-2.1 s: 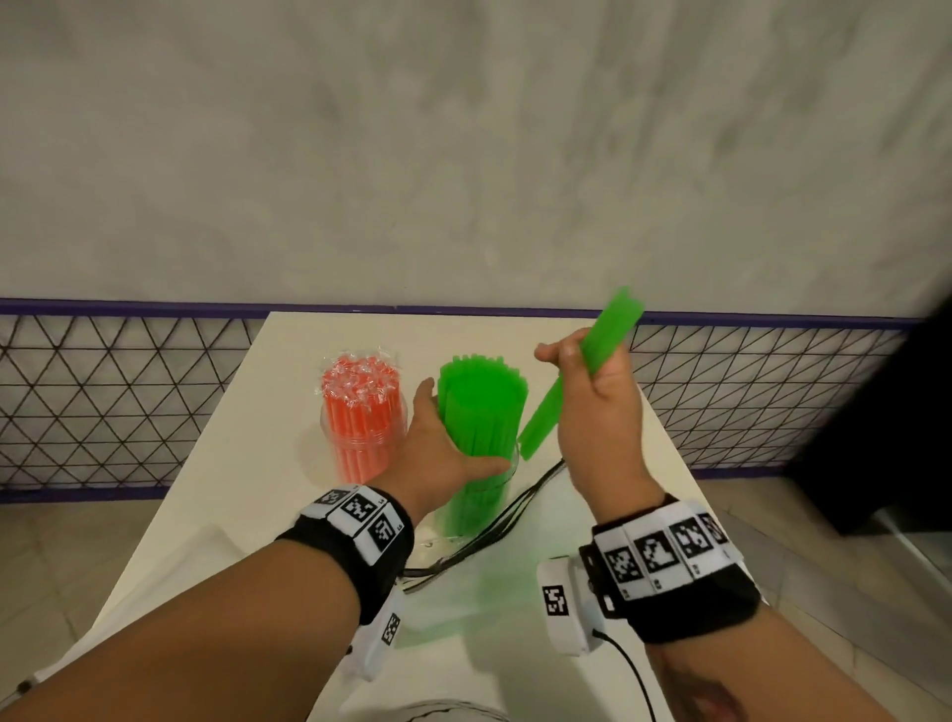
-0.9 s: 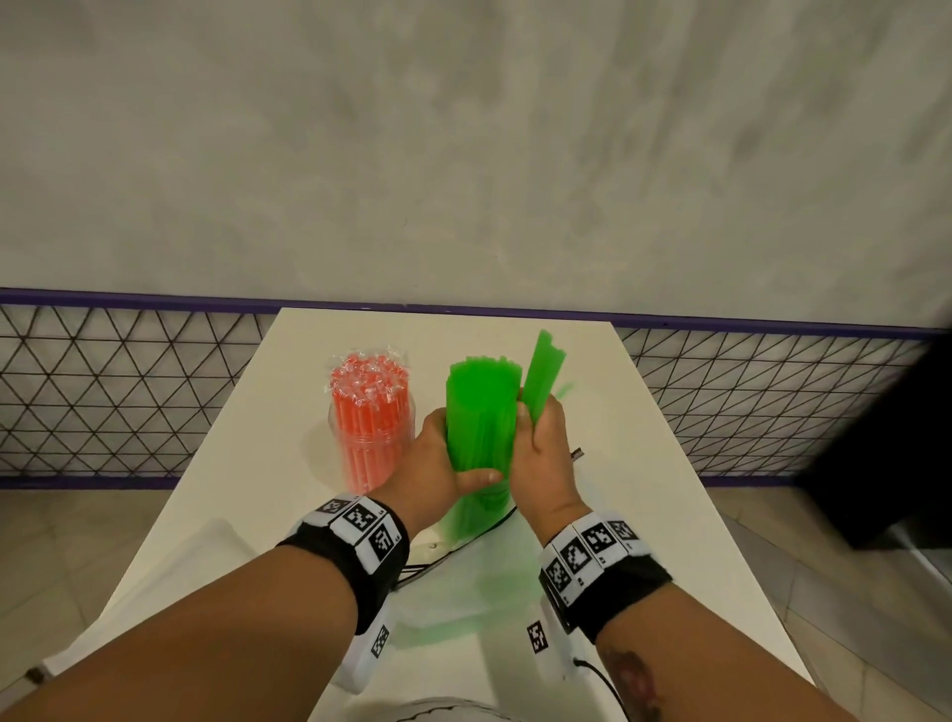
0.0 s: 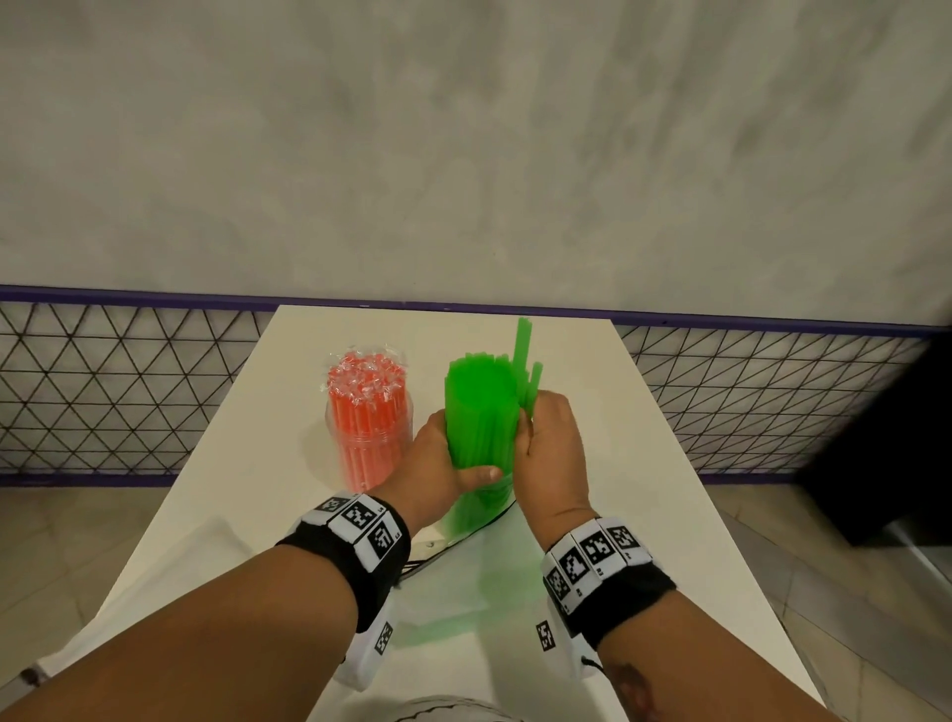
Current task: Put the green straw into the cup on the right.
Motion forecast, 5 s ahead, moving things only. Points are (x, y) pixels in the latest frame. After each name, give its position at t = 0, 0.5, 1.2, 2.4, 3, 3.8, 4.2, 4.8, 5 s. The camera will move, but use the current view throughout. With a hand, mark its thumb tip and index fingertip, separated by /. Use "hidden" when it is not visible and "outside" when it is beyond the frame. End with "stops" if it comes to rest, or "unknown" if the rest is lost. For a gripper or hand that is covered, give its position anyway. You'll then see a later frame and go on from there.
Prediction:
small bunch of green straws: hidden hidden hidden (507, 576) (454, 593) (640, 421) (607, 364) (600, 384) (553, 375)
translucent plastic bag with black lettering: (473, 584) (473, 584) (473, 584) (511, 581) (503, 601) (476, 578) stops
left hand: (502, 472)/(472, 415) (502, 470)/(468, 415) (512, 485)/(474, 432) (440, 540)/(446, 536) (401, 586)/(442, 541) (490, 510)/(432, 405) (518, 460)/(421, 345) (500, 440)/(466, 397) (507, 447)/(469, 400)
right hand: (525, 408)/(520, 409) (550, 402)/(535, 368) (531, 357)/(521, 327) (476, 670)/(488, 668) (483, 585)/(469, 568) (624, 397)/(618, 395) (589, 340)/(578, 337) (600, 361)/(595, 356) (543, 361)/(540, 356)

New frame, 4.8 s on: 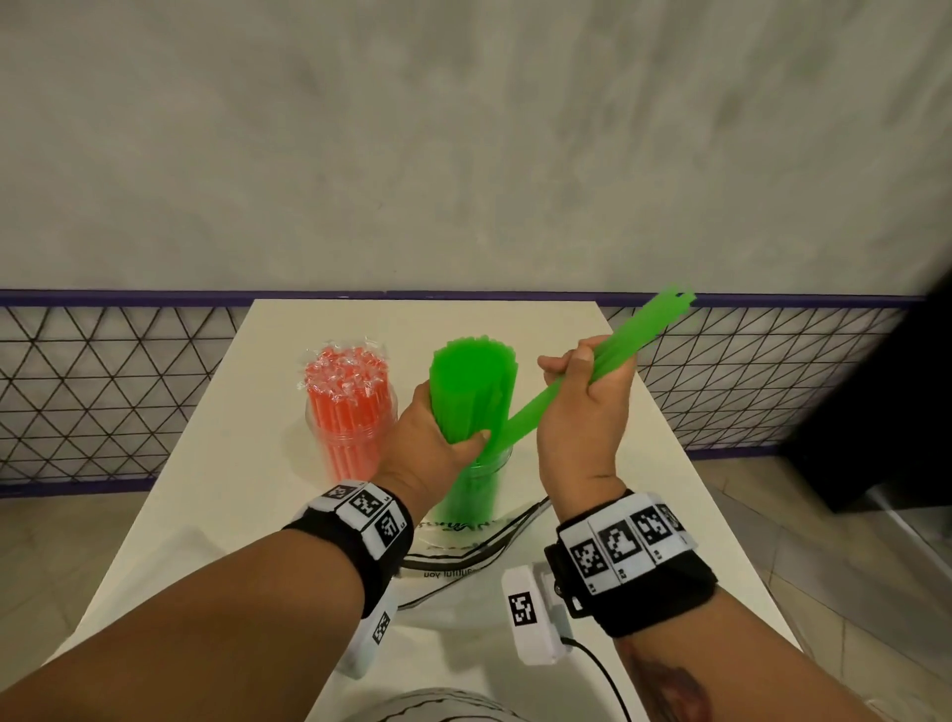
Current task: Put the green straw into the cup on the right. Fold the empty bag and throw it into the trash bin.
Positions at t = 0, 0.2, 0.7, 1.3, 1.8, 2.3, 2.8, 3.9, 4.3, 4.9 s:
small bunch of green straws: (588, 371) (540, 363) (516, 351) hidden hidden hidden hidden hidden hidden hidden
translucent plastic bag with black lettering: (464, 572) (464, 572) (464, 572) (464, 572) (474, 569) (500, 468) (488, 388) (478, 493) (456, 438) (446, 499)
left hand: (488, 431)/(451, 388) (495, 438)/(455, 391) (503, 462)/(448, 386) (503, 465)/(467, 394) (422, 473)/(426, 470) (419, 432)/(415, 364) (449, 390)/(449, 417) (478, 511)/(477, 431) (433, 446)/(427, 378) (399, 475)/(406, 471)
right hand: (587, 346)/(582, 341) (529, 349)/(525, 344) (495, 331)/(579, 257) (451, 399)/(465, 329) (421, 637)/(424, 536) (485, 445)/(471, 434) (451, 415)/(456, 371) (509, 411)/(514, 404) (466, 456)/(460, 391) (482, 445)/(441, 479)

